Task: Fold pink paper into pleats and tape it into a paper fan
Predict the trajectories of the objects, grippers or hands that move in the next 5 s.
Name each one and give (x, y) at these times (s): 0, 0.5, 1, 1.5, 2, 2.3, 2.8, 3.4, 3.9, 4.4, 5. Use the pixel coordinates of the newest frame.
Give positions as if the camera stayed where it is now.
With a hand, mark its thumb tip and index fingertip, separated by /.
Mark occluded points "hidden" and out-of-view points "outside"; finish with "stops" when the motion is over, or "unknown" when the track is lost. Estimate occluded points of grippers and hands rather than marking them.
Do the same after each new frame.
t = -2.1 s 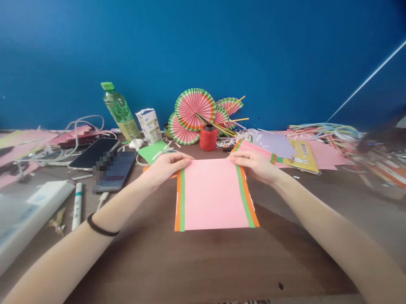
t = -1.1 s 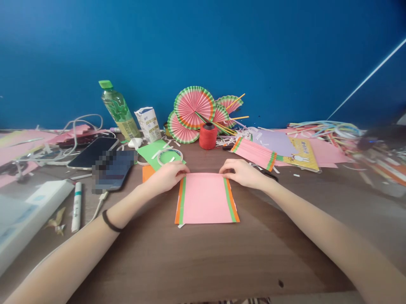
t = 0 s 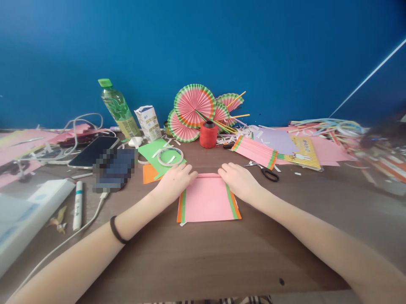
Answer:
pink paper sheet with green and orange edges: (207, 197) (209, 197) (209, 197) (209, 198) (204, 194) (207, 188) (207, 145) (206, 164) (204, 166) stops
left hand: (187, 176)/(189, 180) (179, 187)/(186, 188) (190, 186)/(201, 176) (192, 181)/(195, 176) (192, 171)/(194, 172) (190, 166)/(198, 165) (185, 156)/(191, 154) (189, 170)/(188, 172) (187, 174)/(188, 175) (187, 176)/(187, 177) (186, 177)/(188, 177)
right hand: (232, 176)/(224, 179) (230, 183)/(224, 185) (223, 185)/(210, 175) (221, 178)/(216, 178) (219, 174)/(214, 175) (222, 165)/(218, 167) (234, 153)/(227, 152) (222, 171)/(222, 173) (220, 173)/(223, 175) (221, 175)/(224, 175) (222, 176)/(225, 176)

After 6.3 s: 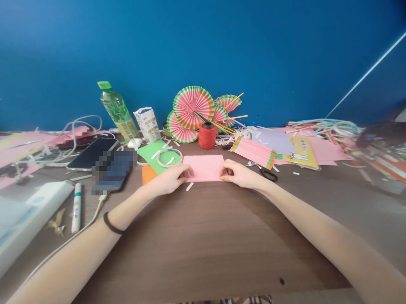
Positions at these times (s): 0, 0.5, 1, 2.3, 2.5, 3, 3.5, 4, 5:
pink paper sheet with green and orange edges: (205, 169) (204, 168) (204, 168) (210, 156) (207, 156) (207, 176) (206, 188) stops
left hand: (186, 178)/(191, 177) (185, 178)/(202, 181) (188, 178)/(199, 181) (166, 168)/(179, 161) (173, 157)/(181, 148) (186, 156)/(185, 164) (186, 169)/(188, 172) stops
right hand: (222, 179)/(221, 177) (221, 177)/(206, 180) (220, 179)/(211, 182) (229, 158)/(222, 160) (228, 157)/(220, 159) (227, 155)/(223, 153) (222, 169)/(216, 169) (224, 169)/(217, 171) (225, 169)/(218, 172)

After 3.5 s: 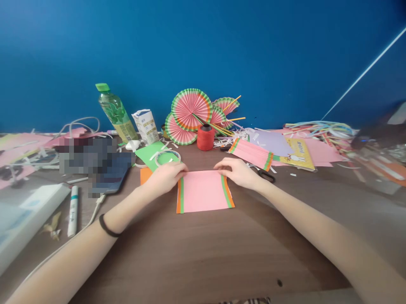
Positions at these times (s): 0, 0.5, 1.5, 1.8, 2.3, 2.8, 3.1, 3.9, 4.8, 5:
left hand: (185, 172)/(187, 174) (181, 173)/(185, 174) (182, 173)/(185, 176) (182, 173)/(184, 176) (176, 177)/(183, 180) (179, 181)/(183, 185) (182, 184)/(189, 178) (184, 183)/(193, 174) (188, 176)/(187, 181) (190, 177)/(190, 180)
right hand: (220, 171)/(214, 171) (222, 171)/(216, 173) (224, 171)/(216, 174) (223, 172)/(216, 175) (224, 173)/(218, 177) (225, 175)/(218, 177) (224, 179)/(216, 176) (221, 179)/(211, 173) (215, 175)/(213, 177) (216, 176)/(215, 177)

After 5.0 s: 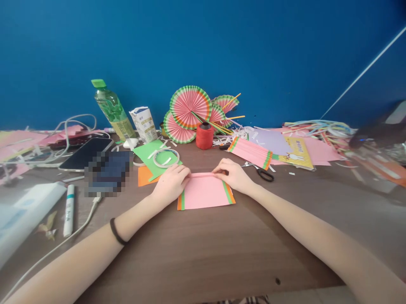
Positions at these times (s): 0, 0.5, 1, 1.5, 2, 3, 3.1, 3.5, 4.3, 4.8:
pink paper sheet with green and orange edges: (205, 190) (207, 192) (205, 188) (202, 171) stops
left hand: (189, 176)/(188, 179) (188, 177)/(193, 175) (190, 173)/(191, 175) (186, 165)/(190, 166) (187, 172)/(187, 173) (186, 177)/(187, 179) (186, 178)/(187, 179) (187, 179)/(187, 179) (186, 177)/(198, 176) (185, 178)/(203, 181)
right hand: (215, 174)/(213, 175) (215, 175)/(215, 176) (217, 172)/(213, 170) (222, 162)/(218, 164) (216, 172)/(215, 173) (216, 177)/(219, 177) (217, 177)/(219, 178) (217, 177)/(219, 177) (216, 177)/(211, 176) (215, 178)/(204, 181)

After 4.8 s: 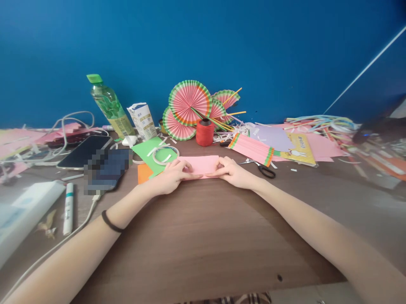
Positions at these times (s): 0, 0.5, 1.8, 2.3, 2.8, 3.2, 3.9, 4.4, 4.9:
pink paper sheet with green and orange edges: (201, 167) (201, 167) (201, 167) (201, 167) (201, 167) (202, 166) (202, 171) (203, 182) (204, 182)
left hand: (185, 176)/(203, 178) (184, 175)/(200, 178) (182, 176)/(197, 178) (183, 175)/(194, 177) (186, 178)/(188, 178) (185, 172)/(188, 175) (179, 155)/(186, 154) (184, 169)/(188, 171) (181, 170)/(188, 171)
right hand: (216, 175)/(204, 178) (218, 173)/(205, 177) (219, 171)/(211, 174) (219, 173)/(215, 174) (228, 169)/(217, 172) (223, 177)/(218, 175) (228, 156)/(223, 154) (223, 166)/(215, 169) (222, 168)/(216, 171)

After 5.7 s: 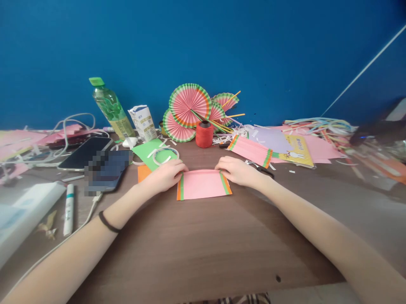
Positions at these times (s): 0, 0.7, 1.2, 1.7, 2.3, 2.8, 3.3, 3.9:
left hand: (181, 172)/(186, 175) (181, 172)/(187, 175) (182, 172)/(185, 175) (181, 173)/(183, 178) (184, 175)/(183, 182) (175, 180)/(181, 182) (188, 179)/(196, 175) (188, 178)/(195, 173)
right hand: (221, 170)/(216, 173) (222, 171)/(216, 174) (223, 171)/(220, 174) (223, 173)/(220, 177) (221, 174)/(219, 179) (225, 178)/(219, 180) (217, 179)/(207, 173) (215, 177)/(209, 171)

